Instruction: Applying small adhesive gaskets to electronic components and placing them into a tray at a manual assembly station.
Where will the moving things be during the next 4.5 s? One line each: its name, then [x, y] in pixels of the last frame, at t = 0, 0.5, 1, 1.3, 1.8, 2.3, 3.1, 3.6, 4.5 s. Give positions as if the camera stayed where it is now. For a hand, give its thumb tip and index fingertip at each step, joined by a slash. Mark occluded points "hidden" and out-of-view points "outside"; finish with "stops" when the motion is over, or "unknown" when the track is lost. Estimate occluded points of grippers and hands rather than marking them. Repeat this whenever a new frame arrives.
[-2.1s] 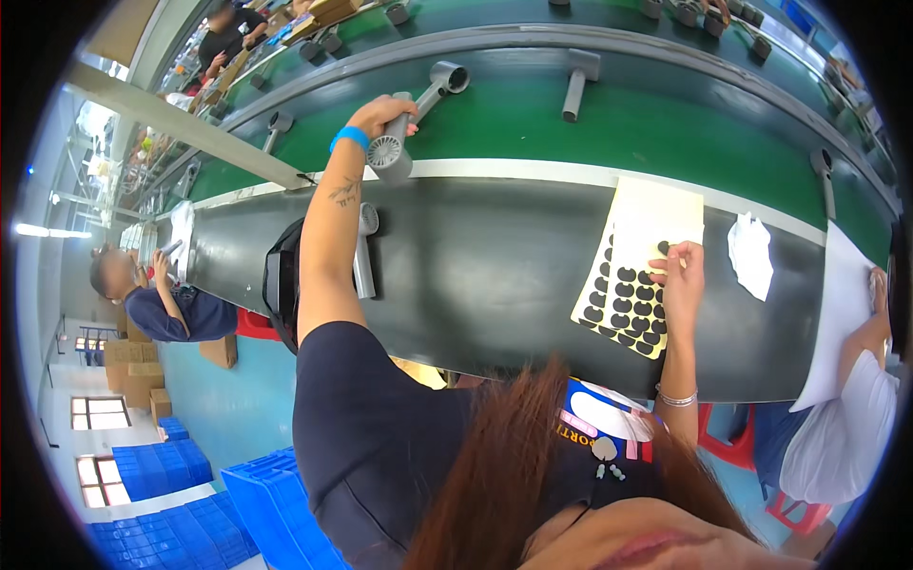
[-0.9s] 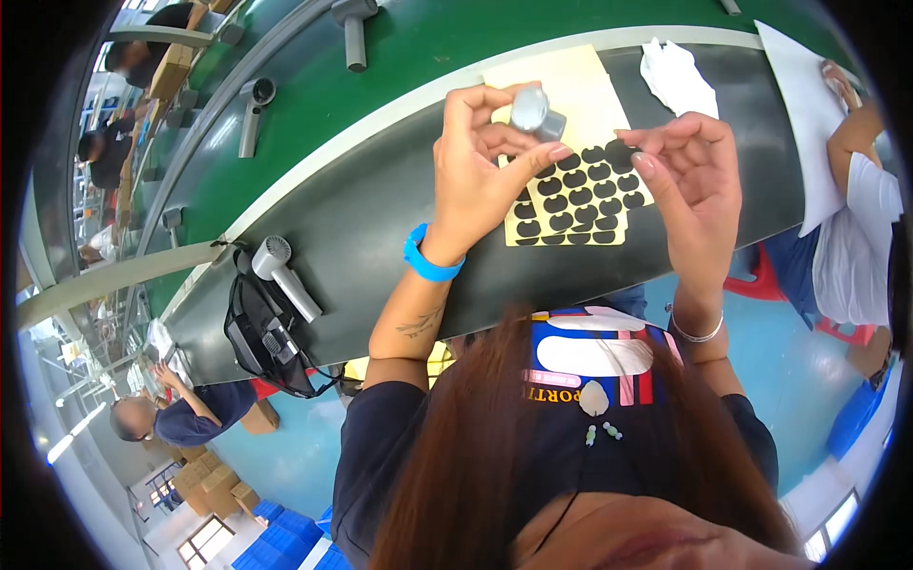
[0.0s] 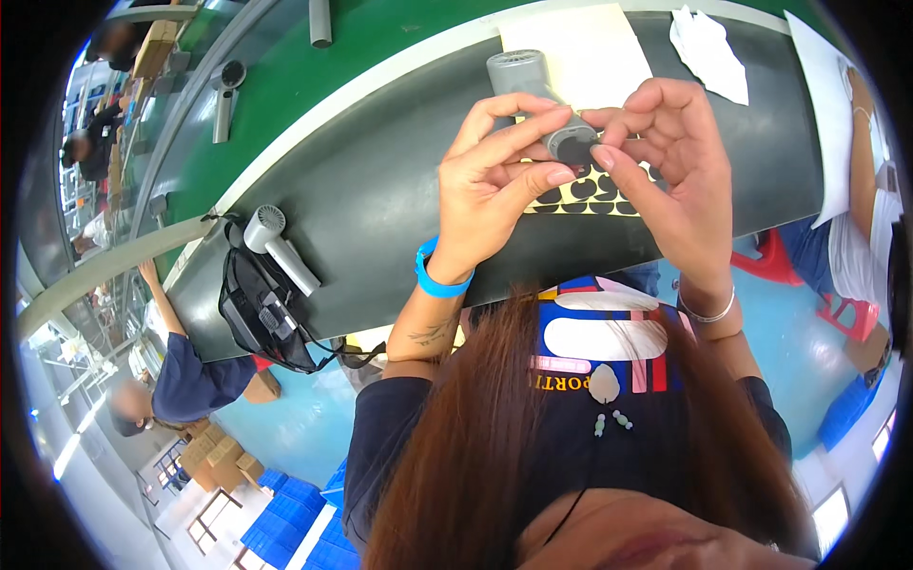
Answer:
gray handheld fan: [539, 103] [542, 103] [552, 96] [562, 98] stops
black oval adhesive gasket: [575, 150] [575, 149] [580, 146] [587, 152] [592, 152] [595, 151] [594, 154] [584, 159] [585, 153]
right hand: [603, 152]/[627, 104] [608, 151]/[627, 97] [612, 149]/[632, 96] [617, 151]/[639, 97] [621, 148]/[643, 97] [622, 150]/[646, 97] [626, 152]/[646, 101] [611, 161]/[631, 108] [616, 151]/[629, 97]

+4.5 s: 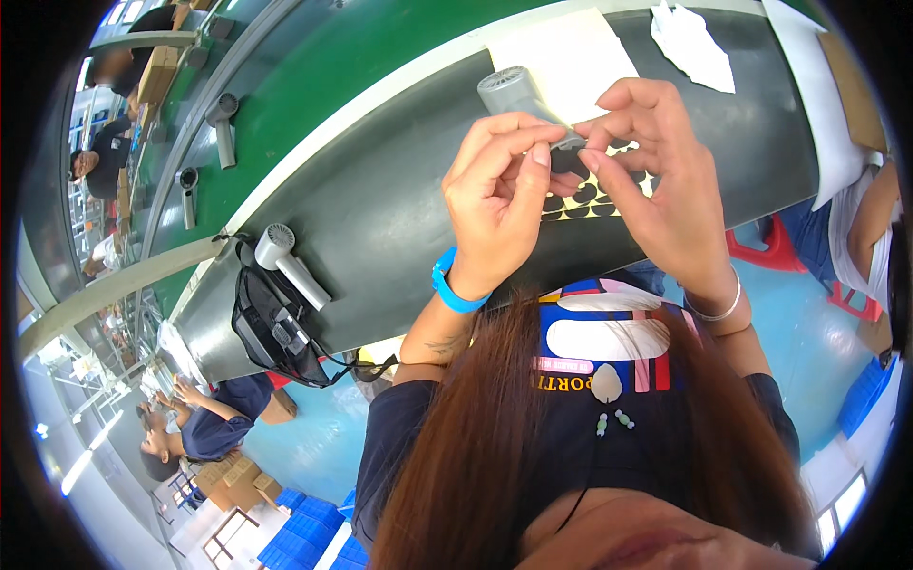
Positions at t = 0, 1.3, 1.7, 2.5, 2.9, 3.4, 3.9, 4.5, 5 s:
gray handheld fan: [529, 113] [511, 119] [494, 124] outside outside stops
gray handheld fan: hidden hidden outside outside outside [348, 41] [183, 300] [502, 141] [538, 128]
yellow sheets of black gaskets: [573, 113] [573, 113] [573, 113] [573, 113] [573, 113] [573, 113] [386, 204] [589, 132] [589, 132]
white cloth: [692, 47] [692, 47] [692, 47] [692, 47] [692, 47] [692, 47] [692, 47] [692, 47] [579, 63]
black oval adhesive gasket: [566, 160] [566, 149] [532, 142] hidden hidden hidden hidden hidden hidden
left hand: [545, 148]/[558, 133] [563, 163]/[564, 122] [558, 147]/[529, 115] [449, 21]/[429, 21] outside/[383, 2] [368, 57]/[330, 45] [199, 394]/[173, 383] [491, 137]/[467, 94] [517, 131]/[492, 98]
right hand: [596, 155]/[603, 102] [613, 137]/[622, 73] [550, 145]/[516, 102] outside [620, 20]/outside [505, 194]/[481, 148] [452, 189]/[428, 184] [662, 71]/[631, 54] [624, 90]/[611, 42]

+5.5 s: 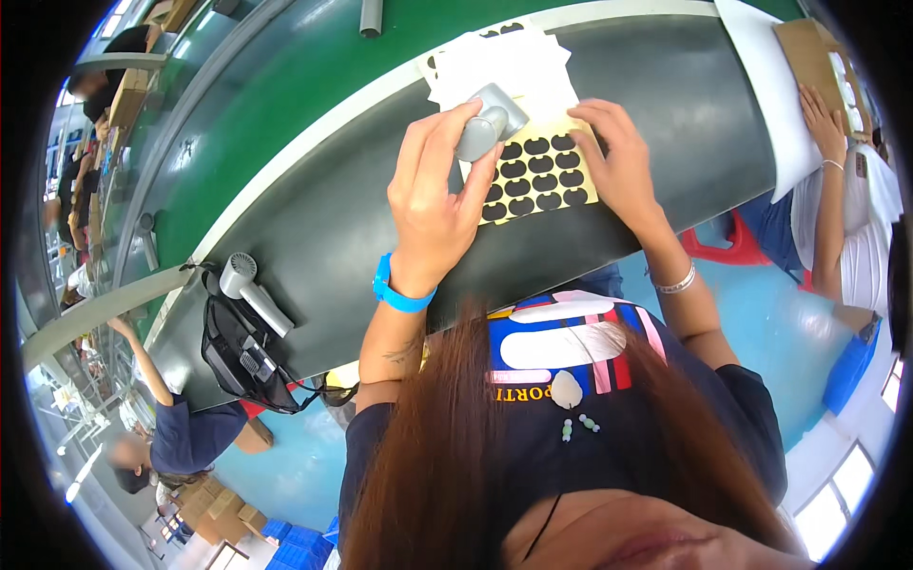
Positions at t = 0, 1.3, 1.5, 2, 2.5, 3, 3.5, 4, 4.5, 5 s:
gray handheld fan: [488, 124] [521, 138] [524, 139] [529, 133] [534, 134] [542, 131] [546, 128] [543, 128] [540, 127] [534, 133]
black oval adhesive gasket: [564, 142] [559, 183] [565, 185] [571, 181] stops
left hand: [489, 150]/[479, 108] [532, 189]/[542, 146] [546, 203]/[550, 147] [551, 199]/[559, 146] [555, 194]/[562, 150] stops
right hand: [568, 141]/[564, 117] [584, 184]/[609, 129] [589, 184]/[615, 130] [596, 181]/[621, 129] [598, 181]/[621, 127] [603, 176]/[624, 123] unknown

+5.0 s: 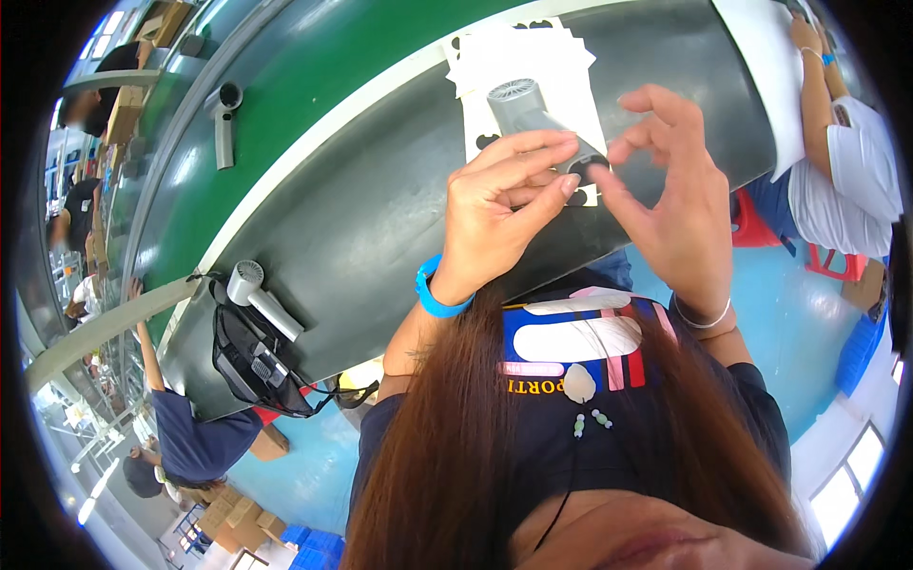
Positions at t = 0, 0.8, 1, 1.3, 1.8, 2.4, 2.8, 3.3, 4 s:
gray handheld fan: [539, 124] [272, 38] [279, 0] [296, 0] [258, 41] stops
black oval adhesive gasket: [583, 171] [360, 55] hidden hidden hidden hidden hidden hidden hidden
left hand: [568, 183]/[574, 145] [390, 44]/[388, 28] [355, 7]/outside [372, 29]/[370, 3] [562, 189]/[545, 100] [571, 184]/[551, 99] [564, 191]/[548, 108] [562, 189]/[545, 107] [564, 180]/[550, 102]
right hand: [615, 167]/[634, 99] [551, 105]/[540, 63] [549, 104]/[537, 63] [580, 84]/[564, 54] [578, 135]/[584, 123] [582, 128]/[588, 118] [576, 139]/[577, 137] [590, 128]/[593, 120] [614, 119]/[636, 80]

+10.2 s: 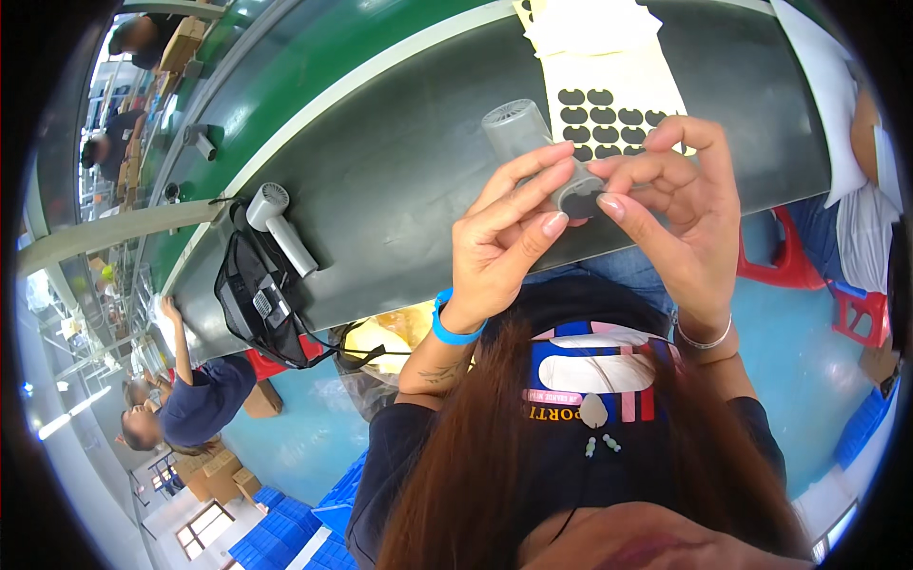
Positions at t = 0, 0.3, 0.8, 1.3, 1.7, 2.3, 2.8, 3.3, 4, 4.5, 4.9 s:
gray handheld fan: [539, 155] [538, 153] [540, 153] [544, 154] [544, 155] [463, 144] outside outside outside outside outside
white cloth: [592, 26] [592, 26] [592, 26] [592, 26] [592, 26] [592, 26] [592, 26] [588, 31] [581, 26] [621, 18] [621, 18]
black oval adhesive gasket: [581, 205] [579, 203] [580, 204] [591, 207] [591, 210] [444, 183] outside hidden hidden hidden hidden
left hand: [559, 218]/[568, 163] [558, 216]/[566, 162] [562, 221]/[569, 166] [579, 223]/[581, 172] [580, 228]/[583, 179] [465, 181]/[460, 148] outside outside outside outside outside
right hand: [609, 198]/[647, 141] [606, 200]/[645, 139] [607, 201]/[647, 141] [623, 202]/[659, 140] [622, 207]/[647, 136] [596, 153]/[599, 101] [644, 0]/outside [649, 22]/[654, 7] [632, 15]/[628, 15] [637, 60]/[635, 50] [608, 105]/[614, 95]

